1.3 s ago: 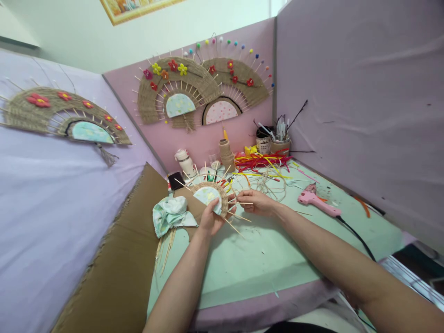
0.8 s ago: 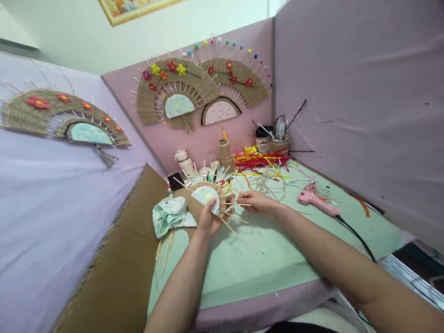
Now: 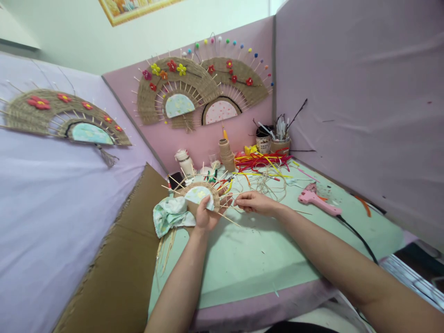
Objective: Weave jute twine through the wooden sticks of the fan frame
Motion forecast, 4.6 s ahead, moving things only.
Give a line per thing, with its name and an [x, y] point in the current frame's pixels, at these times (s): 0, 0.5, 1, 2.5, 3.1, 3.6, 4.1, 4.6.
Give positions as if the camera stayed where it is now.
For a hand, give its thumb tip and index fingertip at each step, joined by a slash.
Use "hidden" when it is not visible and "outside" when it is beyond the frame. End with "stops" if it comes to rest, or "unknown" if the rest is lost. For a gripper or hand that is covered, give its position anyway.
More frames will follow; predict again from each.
left hand: [212, 195]/[219, 186] [211, 194]/[210, 183] [204, 193]/[205, 184] [198, 196]/[213, 192] [203, 196]/[213, 192] [210, 194]/[218, 192] [213, 193]/[224, 193] [218, 196]/[227, 194]
right hand: [236, 202]/[235, 206] [236, 199]/[235, 201] [234, 204]/[229, 204] [231, 208]/[225, 207] [231, 208]/[227, 209] [234, 201]/[234, 205] [234, 202]/[234, 206] [235, 202]/[238, 207]

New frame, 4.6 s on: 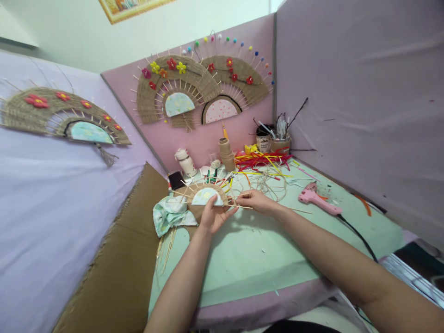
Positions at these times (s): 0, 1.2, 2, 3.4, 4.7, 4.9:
fan frame with wooden sticks: [207, 191] [210, 192] [210, 192] [213, 195] [221, 205] [219, 202]
left hand: [218, 195]/[227, 193] [219, 197]/[233, 198] [219, 199]/[230, 201] [219, 202]/[229, 198] [219, 213]/[235, 212] [220, 212]/[233, 203]
right hand: [235, 201]/[238, 206] [238, 195]/[239, 198] [245, 186]/[245, 184] [240, 191]/[240, 194] [239, 195]/[239, 198] [239, 195]/[240, 199]

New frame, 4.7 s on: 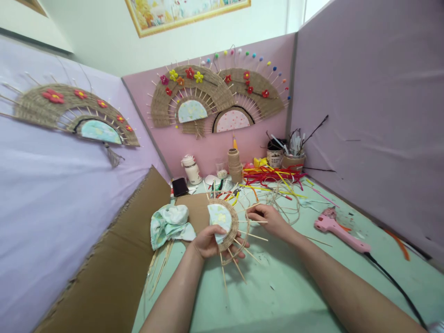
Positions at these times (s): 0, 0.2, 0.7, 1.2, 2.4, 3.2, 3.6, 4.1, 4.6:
fan frame with wooden sticks: [226, 222] [224, 218] [225, 224] [226, 229] [227, 236] [231, 245] [225, 252] [230, 264] [232, 286]
jute twine strand: [277, 207] [277, 206] [277, 206] [278, 206] [282, 207] [279, 206] [281, 207] [288, 209] [290, 213]
left hand: [224, 232]/[242, 234] [225, 231]/[241, 221] [219, 215]/[237, 213] [218, 225]/[238, 214] [221, 234]/[241, 230] [229, 240]/[237, 235] [221, 222]/[229, 232] [230, 229]/[223, 220] [240, 238]/[232, 226]
right hand: [248, 213]/[248, 217] [248, 213]/[248, 218] [247, 214]/[248, 219] [247, 216]/[246, 220] [260, 206]/[258, 208] [244, 216]/[244, 220] [236, 231]/[236, 237] [241, 234]/[238, 238] [245, 239]/[245, 243]

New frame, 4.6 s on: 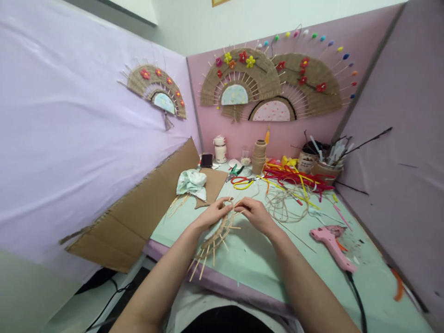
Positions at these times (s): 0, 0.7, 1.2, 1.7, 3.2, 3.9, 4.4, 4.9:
fan frame with wooden sticks: [216, 231] [204, 238] [209, 246] [212, 248] [229, 255] [237, 262] [233, 260] [231, 253]
jute twine strand: [281, 204] [280, 208] [283, 212] [282, 211] [271, 212] stops
left hand: [233, 205]/[233, 199] [229, 220]/[227, 201] [236, 237]/[235, 209] [233, 226]/[236, 209] [246, 220]/[248, 217] [260, 227]/[258, 229] [241, 210]/[242, 223] [232, 207]/[233, 203]
right hand: [236, 208]/[235, 211] [238, 211]/[237, 211] [239, 215]/[239, 217] [239, 215]/[242, 217] [245, 202]/[250, 200] [241, 201]/[243, 200] [240, 203]/[244, 202] [245, 200]/[250, 200]

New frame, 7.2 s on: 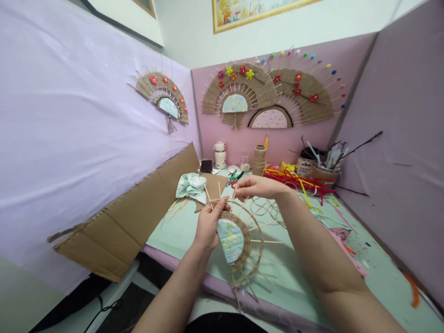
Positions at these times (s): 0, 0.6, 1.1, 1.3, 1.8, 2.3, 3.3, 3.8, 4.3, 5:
fan frame with wooden sticks: [236, 238] [234, 237] [232, 233] [231, 229] [233, 229] [232, 221] [218, 212] [215, 210] [215, 210] [218, 209]
jute twine strand: [269, 210] [274, 209] [276, 209] [275, 209] [275, 208] [276, 208] [278, 208] stops
left hand: [225, 200]/[227, 199] [217, 195]/[223, 193] [210, 191]/[216, 190] [207, 191]/[212, 189] [217, 200]/[219, 190] [221, 214]/[230, 195] [215, 207]/[216, 188] [211, 204]/[207, 184] [209, 202]/[207, 183] [227, 213]/[224, 191]
right hand: [235, 193]/[234, 199] [240, 183]/[238, 189] [243, 176]/[243, 187] [240, 185]/[241, 194] [243, 191]/[244, 196] [243, 185]/[246, 191] [248, 170]/[250, 177] [243, 180]/[243, 188] [240, 190]/[243, 194] [245, 184]/[242, 189]

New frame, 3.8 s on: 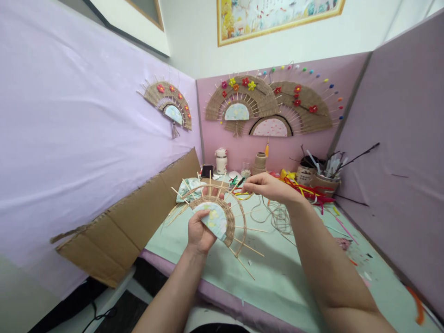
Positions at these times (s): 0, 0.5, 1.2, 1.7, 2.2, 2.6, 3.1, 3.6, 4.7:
fan frame with wooden sticks: [216, 216] [215, 215] [218, 214] [215, 209] [222, 200] [230, 194] [223, 194] [220, 194] [218, 193]
left hand: [211, 209]/[208, 189] [209, 207]/[208, 189] [227, 219]/[224, 197] [222, 213]/[225, 198] [229, 204]/[226, 197] [234, 196]/[234, 188] [228, 196]/[227, 190] [226, 196]/[223, 191] [219, 193]/[220, 190]
right hand: [243, 186]/[243, 194] [241, 196]/[243, 200] [245, 190]/[242, 195] [249, 183]/[249, 188] [255, 174]/[253, 183] [263, 169]/[255, 181] [255, 176]/[248, 192] [251, 181]/[255, 193] [252, 189]/[252, 192]

